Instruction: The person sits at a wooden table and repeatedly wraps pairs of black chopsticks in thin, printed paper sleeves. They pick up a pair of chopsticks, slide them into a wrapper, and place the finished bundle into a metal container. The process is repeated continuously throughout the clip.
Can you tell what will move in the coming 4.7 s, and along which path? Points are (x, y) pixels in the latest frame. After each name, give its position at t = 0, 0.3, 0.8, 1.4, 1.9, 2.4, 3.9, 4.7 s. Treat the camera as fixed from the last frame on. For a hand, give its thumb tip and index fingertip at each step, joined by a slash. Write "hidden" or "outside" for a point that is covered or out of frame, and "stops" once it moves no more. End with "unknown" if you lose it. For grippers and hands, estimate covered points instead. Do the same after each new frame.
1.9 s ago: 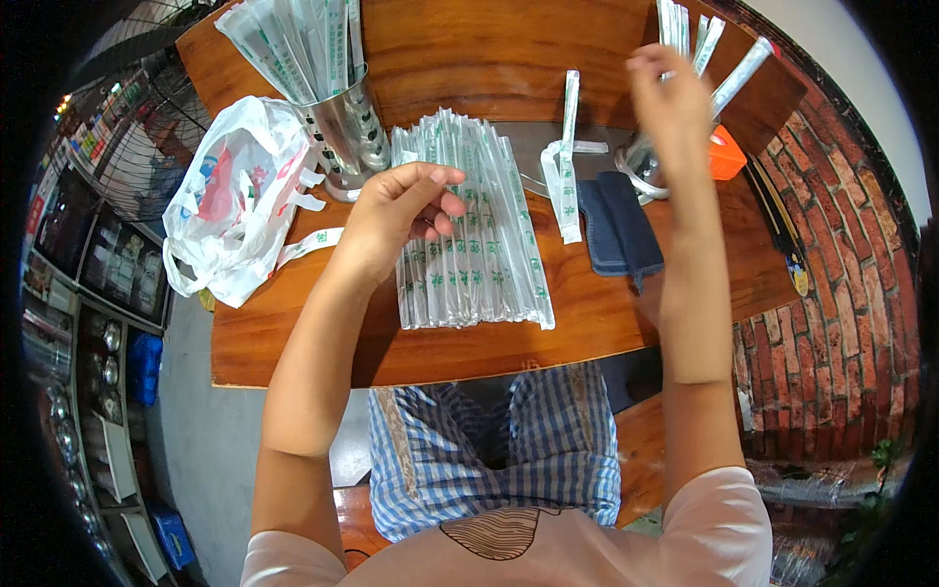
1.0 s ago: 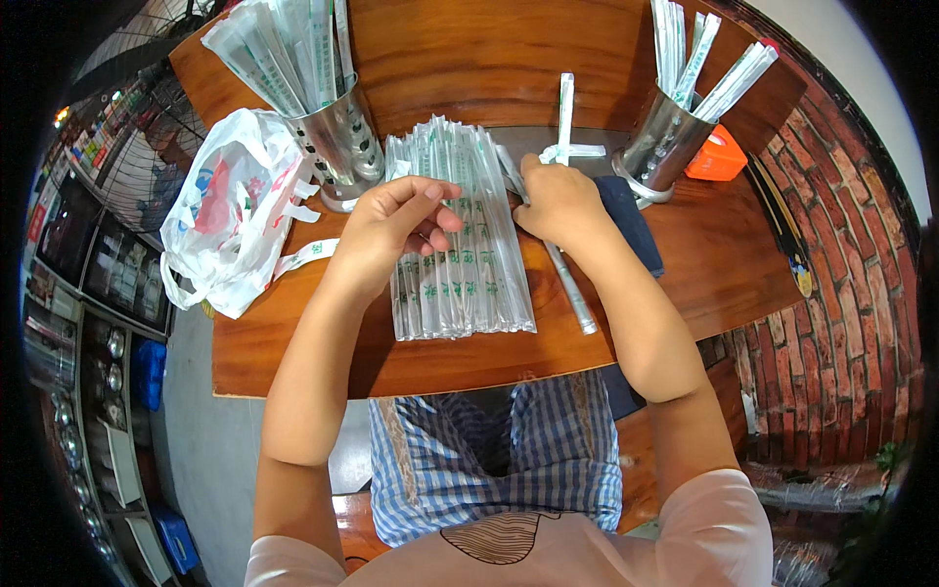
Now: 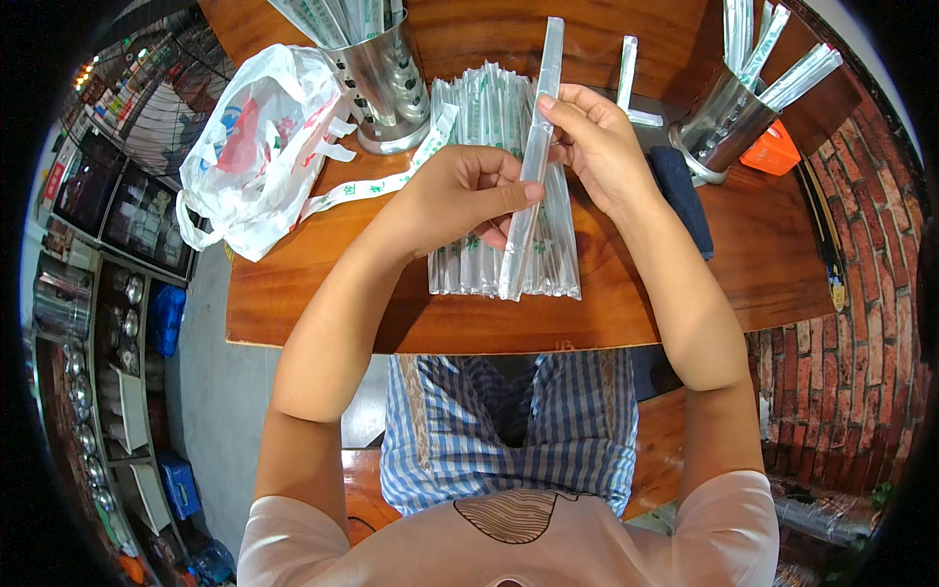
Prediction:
paper-wrapped chopsticks: (536, 158) (532, 164) (533, 168) (536, 187) (556, 194) (711, 55) hidden hidden
bunch of wrapped chopsticks: (766, 56) (766, 56) (766, 56) (766, 56) (766, 56) (766, 56) (739, 28) (736, 20)
left hand: (547, 191)/(526, 203) (543, 202)/(523, 217) (545, 212)/(532, 218) (542, 217)/(531, 220) (540, 226)/(519, 234) (472, 116)/(499, 153) (523, 165)/(528, 184) (490, 132)/(504, 149)
right hand: (543, 99)/(536, 96) (544, 102)/(536, 103) (547, 95)/(542, 104) (569, 84)/(564, 91) (600, 69)/(600, 82) (800, 43)/(778, 27) (704, 30)/(724, 36) (699, 17)/(743, 19)

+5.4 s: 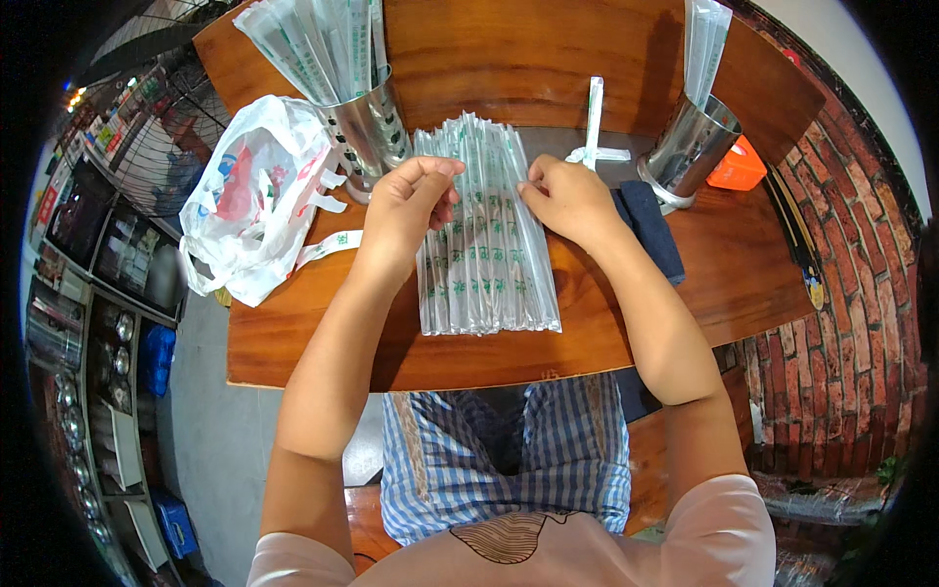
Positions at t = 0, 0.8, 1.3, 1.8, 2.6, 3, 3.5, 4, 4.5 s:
paper-wrapped chopsticks: (537, 232) (542, 233) (563, 232) (534, 194) (516, 161) (523, 187) (507, 197) (497, 215) (501, 228)
paper-wrapped chopsticks: hidden hidden hidden hidden (480, 260) (487, 298) stops
left hand: (446, 167)/(460, 174) (462, 177)/(474, 187) (465, 179)/(477, 190) (482, 193)/(489, 198) (473, 203)/(459, 189) (524, 252)/(506, 257) (518, 234)/(502, 249) (502, 211)/(496, 233) (503, 209)/(502, 228)
right hand: (528, 187)/(543, 185) (538, 210)/(552, 181) (548, 205)/(558, 181) (526, 177)/(527, 149) (519, 158)/(516, 128) (522, 152)/(528, 125) (508, 164)/(498, 155) (498, 173)/(495, 179) (497, 171)/(493, 184)

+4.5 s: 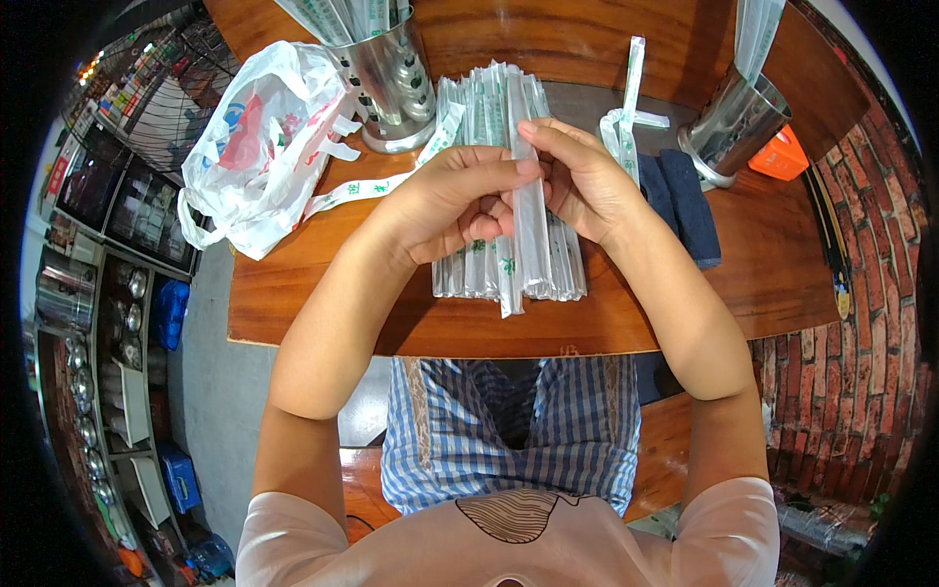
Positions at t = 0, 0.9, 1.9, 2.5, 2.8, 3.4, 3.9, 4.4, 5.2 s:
paper-wrapped chopsticks: (528, 183) (864, 110) hidden hidden hidden hidden hidden hidden hidden
paper-wrapped chopsticks: (505, 255) (506, 220) (491, 188) (534, 145) (557, 144) (553, 144) (809, 89) (780, 74) (772, 70)
left hand: (532, 161)/(530, 184) (513, 170)/(495, 178) (503, 175)/(475, 186) (529, 159)/(537, 186) (547, 192)/(552, 219) (545, 195)/(551, 210) (492, 124)/(516, 140) (482, 125)/(495, 132) (501, 133)/(512, 147)

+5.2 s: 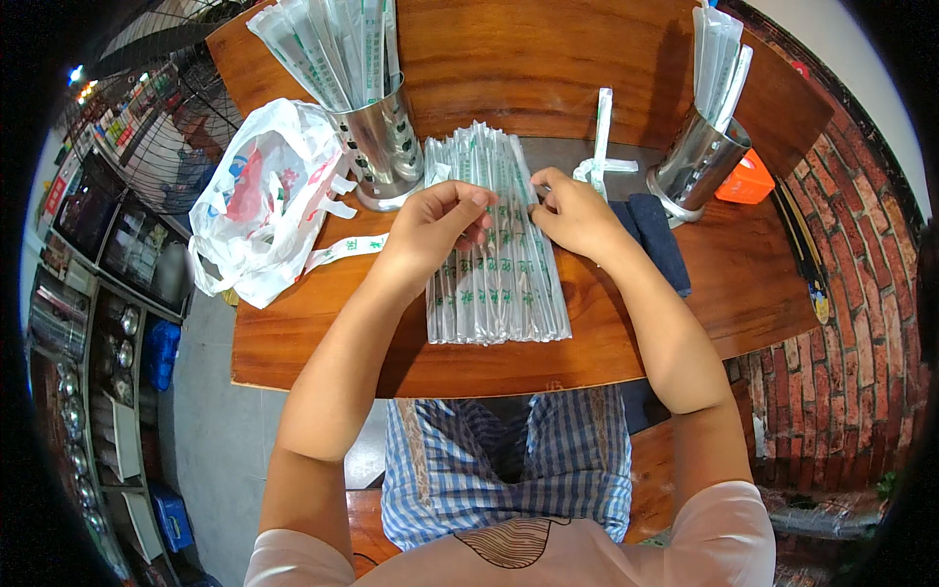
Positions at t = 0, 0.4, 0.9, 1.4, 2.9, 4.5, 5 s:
paper-wrapped chopsticks: (544, 242) (545, 192) (519, 201) (522, 225) hidden hidden hidden
paper-wrapped chopsticks: hidden hidden hidden hidden hidden (513, 235) (528, 201)
left hand: (484, 192)/(494, 204) (497, 207)/(505, 213) (525, 250)/(512, 257) (514, 219)/(512, 246) (455, 167)/(468, 183) (467, 181)/(479, 195) (517, 232)/(515, 235)
right hand: (538, 211)/(541, 182) (547, 166)/(529, 154) (522, 173)/(507, 167) (520, 170)/(522, 182) (655, 91)/(659, 81) (508, 214)/(510, 204) (519, 175)/(534, 125)

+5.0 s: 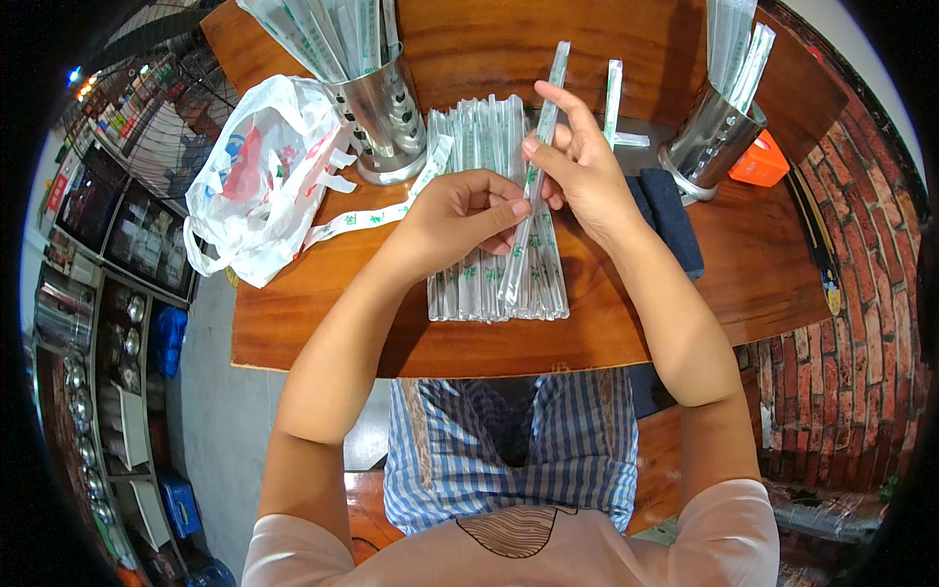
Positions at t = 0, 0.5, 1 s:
left hand: (522, 204)/(520, 208) (513, 192)/(531, 203) (529, 229)/(540, 222)
right hand: (524, 145)/(539, 95) (549, 126)/(532, 96) (548, 121)/(542, 105)

